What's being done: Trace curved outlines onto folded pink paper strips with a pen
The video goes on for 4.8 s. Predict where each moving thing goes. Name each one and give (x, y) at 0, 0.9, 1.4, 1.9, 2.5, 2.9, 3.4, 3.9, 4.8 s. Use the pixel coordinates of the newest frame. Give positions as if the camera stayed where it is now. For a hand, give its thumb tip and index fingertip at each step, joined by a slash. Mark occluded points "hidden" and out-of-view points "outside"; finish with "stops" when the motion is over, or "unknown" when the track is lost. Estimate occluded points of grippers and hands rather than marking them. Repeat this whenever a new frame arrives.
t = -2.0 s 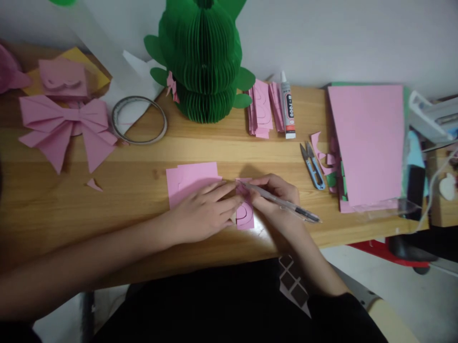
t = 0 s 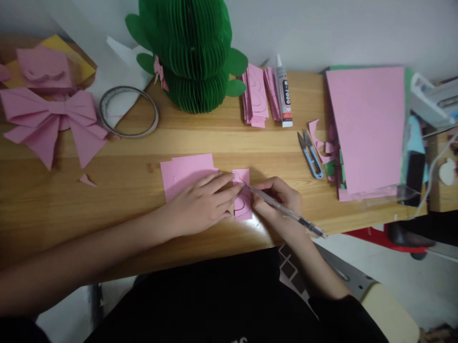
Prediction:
clear plastic pen: (286, 211) (285, 214) (286, 212) (284, 218) (283, 218) (282, 220) (283, 218) (272, 243) (274, 228)
right hand: (255, 198)/(254, 194) (253, 204)/(251, 200) (254, 200)/(254, 197) (253, 201)/(251, 198) (252, 199)/(251, 196) (250, 204)/(248, 199) (252, 199)/(250, 197) (247, 215)/(243, 200) (249, 203)/(248, 194)

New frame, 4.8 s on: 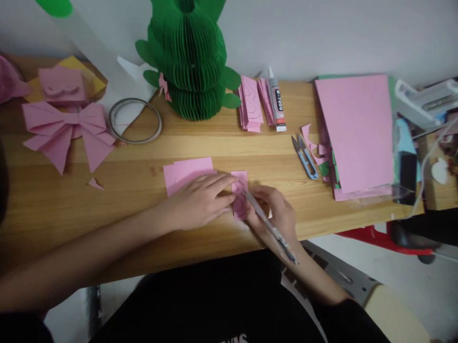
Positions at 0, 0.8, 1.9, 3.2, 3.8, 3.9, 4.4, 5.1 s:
clear plastic pen: (271, 227) (272, 213) (279, 205) (273, 202) (265, 247) (265, 245) (267, 245) (283, 223)
left hand: (230, 204)/(232, 200) (230, 203)/(231, 201) (231, 202)/(233, 200) (225, 200)/(231, 201) (231, 205)/(232, 199) (232, 207)/(231, 200) (227, 246)/(233, 216) (225, 241)/(234, 216)
right hand: (248, 204)/(246, 194) (242, 202)/(239, 199) (245, 195)/(246, 193) (241, 193)/(241, 191) (246, 217)/(239, 208) (248, 217)/(240, 209) (249, 216)/(242, 210) (254, 203)/(248, 197)

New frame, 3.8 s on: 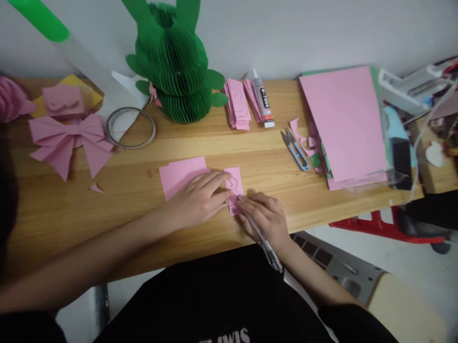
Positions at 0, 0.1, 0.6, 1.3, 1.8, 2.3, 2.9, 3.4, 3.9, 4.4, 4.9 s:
clear plastic pen: (260, 237) (261, 235) (263, 235) (276, 212) (268, 208) (267, 208) (274, 209) (280, 214) (281, 218) (280, 218) (274, 215)
left hand: (226, 200)/(228, 195) (227, 202)/(227, 195) (224, 240)/(230, 211) (223, 236)/(231, 211) (223, 236)/(232, 211) (222, 236)/(232, 212) (221, 235)/(231, 211) (221, 234)/(231, 212) (222, 233)/(232, 210) (221, 234)/(229, 212) (221, 234)/(229, 211)
right hand: (242, 211)/(234, 202) (243, 210)/(235, 203) (244, 209)/(236, 204) (248, 196)/(241, 190) (236, 201)/(235, 199) (235, 202)/(234, 197) (242, 202)/(242, 201) (245, 206)/(246, 206) (246, 210)/(245, 208) (246, 211)/(244, 209) (240, 212)/(236, 209)

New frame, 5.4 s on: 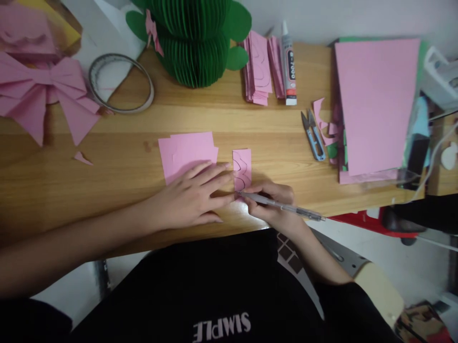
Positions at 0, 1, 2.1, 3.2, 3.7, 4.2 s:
clear plastic pen: (281, 206) (269, 232) (273, 233) (279, 229) (269, 231) (275, 228)
left hand: (222, 219)/(233, 197) (226, 206)/(234, 192) (242, 205)/(251, 190) (240, 208)/(245, 193) stops
right hand: (247, 198)/(242, 196) (249, 205)/(244, 196) (252, 207)/(244, 200) (254, 198)/(254, 196) (254, 197)/(251, 195) (254, 195)/(253, 192)

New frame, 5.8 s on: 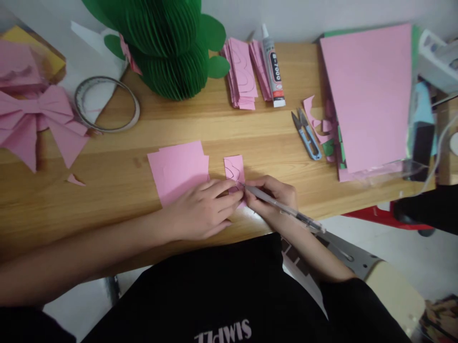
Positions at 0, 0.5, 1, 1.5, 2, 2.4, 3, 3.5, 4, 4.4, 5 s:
clear plastic pen: (281, 207) (283, 185) (288, 196) (292, 202) (287, 207) (282, 211) (283, 228) (282, 231) (282, 236) (283, 233) (282, 230)
right hand: (245, 193)/(243, 188) (243, 187)/(240, 181) (250, 192)/(247, 189) (252, 193)/(251, 191) (249, 194)/(246, 190) (246, 195)/(244, 190) (254, 203)/(248, 200) (254, 206)/(248, 203) (252, 210)/(247, 208) (252, 210)/(248, 206) (252, 205)/(249, 203)

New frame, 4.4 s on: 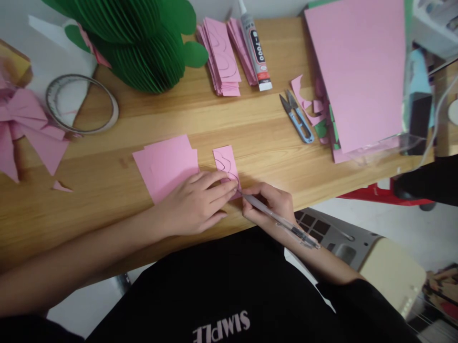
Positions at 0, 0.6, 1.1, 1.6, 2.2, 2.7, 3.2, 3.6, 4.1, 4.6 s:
left hand: (226, 208)/(236, 190) (226, 207)/(234, 192) (227, 206)/(235, 191) (229, 205)/(235, 190) (227, 192)/(237, 189) (226, 191)/(236, 188) (226, 191)/(238, 190) (230, 191)/(238, 189) stops

